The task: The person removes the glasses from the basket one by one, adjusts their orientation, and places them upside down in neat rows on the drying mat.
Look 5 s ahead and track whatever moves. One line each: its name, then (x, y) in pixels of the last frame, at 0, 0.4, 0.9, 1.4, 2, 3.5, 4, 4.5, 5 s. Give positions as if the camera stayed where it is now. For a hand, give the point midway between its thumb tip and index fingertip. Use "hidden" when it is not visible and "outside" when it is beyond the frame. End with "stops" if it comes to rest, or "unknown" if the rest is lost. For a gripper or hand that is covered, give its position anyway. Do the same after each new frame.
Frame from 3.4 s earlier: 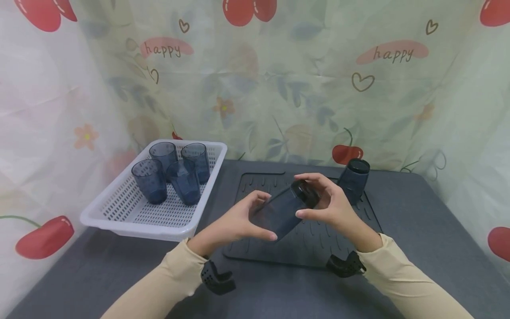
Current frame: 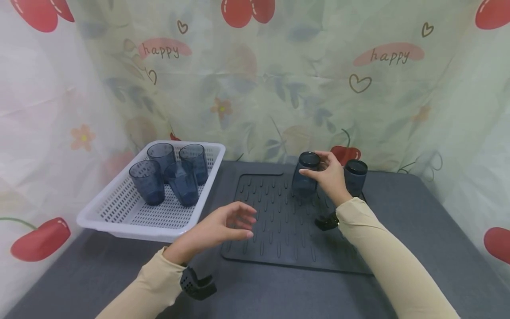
left hand: (255, 220) (256, 220) (256, 221) (256, 221) (259, 223) (239, 200) (212, 177) (193, 166) (172, 156)

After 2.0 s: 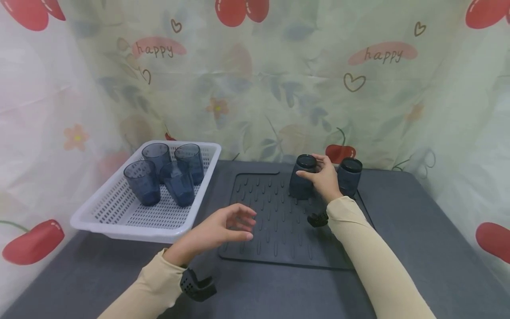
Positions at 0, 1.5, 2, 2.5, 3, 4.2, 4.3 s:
left hand: (255, 222) (235, 200) (207, 177) (189, 166) (167, 156) (139, 153) (139, 154)

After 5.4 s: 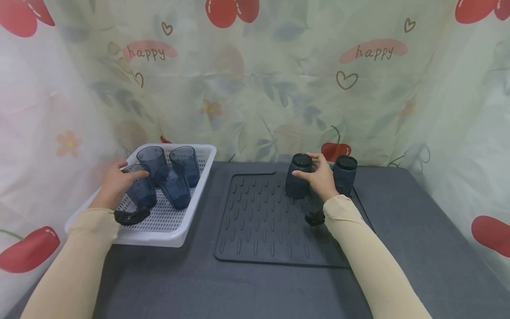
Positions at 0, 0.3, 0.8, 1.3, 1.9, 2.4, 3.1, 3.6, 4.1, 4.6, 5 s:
dark blue translucent glass: (140, 187) (140, 187) (140, 186) (140, 187) (138, 186) (133, 188) (122, 182) hidden hidden hidden (156, 164)
left hand: (140, 167) (141, 169) (141, 172) (141, 173) (141, 174) (139, 175) (137, 170) (137, 163) (133, 158) (148, 154) (168, 156)
right hand: (299, 162) (299, 162) (299, 162) (300, 162) (299, 162) (300, 161) (306, 154) (307, 150) (303, 151) (303, 151) (297, 153)

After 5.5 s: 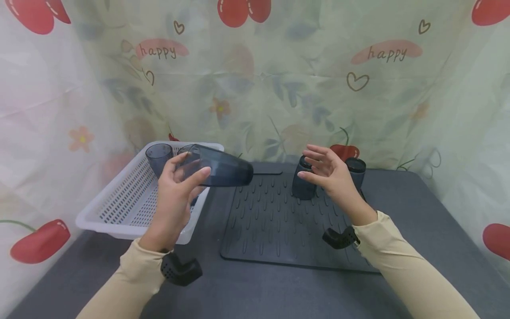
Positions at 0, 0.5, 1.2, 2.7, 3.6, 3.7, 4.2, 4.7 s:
dark blue translucent glass: (216, 167) (243, 179) (263, 186) (274, 194) (280, 201) (281, 203) stops
left hand: (200, 161) (223, 172) (242, 180) (253, 190) (272, 213) (275, 217) (278, 219) (271, 215)
right hand: (303, 159) (294, 172) (282, 185) (285, 191) (288, 179) stops

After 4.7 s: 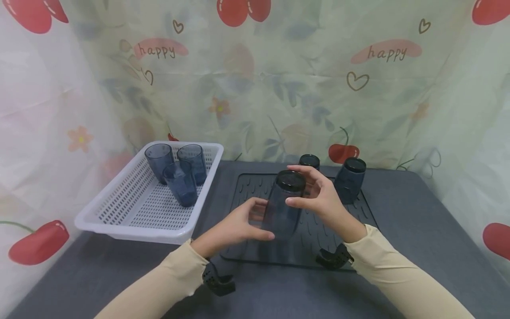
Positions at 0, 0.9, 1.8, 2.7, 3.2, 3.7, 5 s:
dark blue translucent glass: (284, 205) (284, 193) (273, 171) (267, 170) (267, 172) stops
left hand: (271, 215) (255, 243) (255, 246) (254, 246) (254, 244) (254, 243) (258, 242)
right hand: (286, 182) (284, 173) (272, 155) (267, 156) (266, 158) (264, 160) (264, 162)

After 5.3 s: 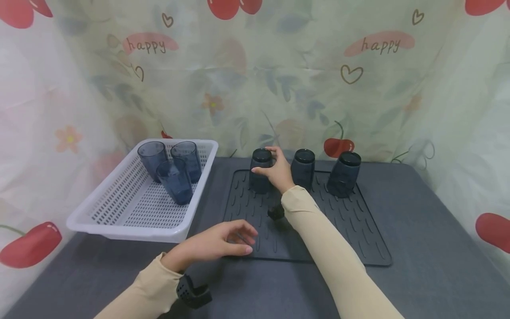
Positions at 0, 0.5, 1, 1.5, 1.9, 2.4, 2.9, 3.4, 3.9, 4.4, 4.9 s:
left hand: (255, 238) (251, 229) (230, 194) (187, 149) (172, 142) (169, 145) (173, 152) (176, 156) (179, 160) (179, 165) (179, 167)

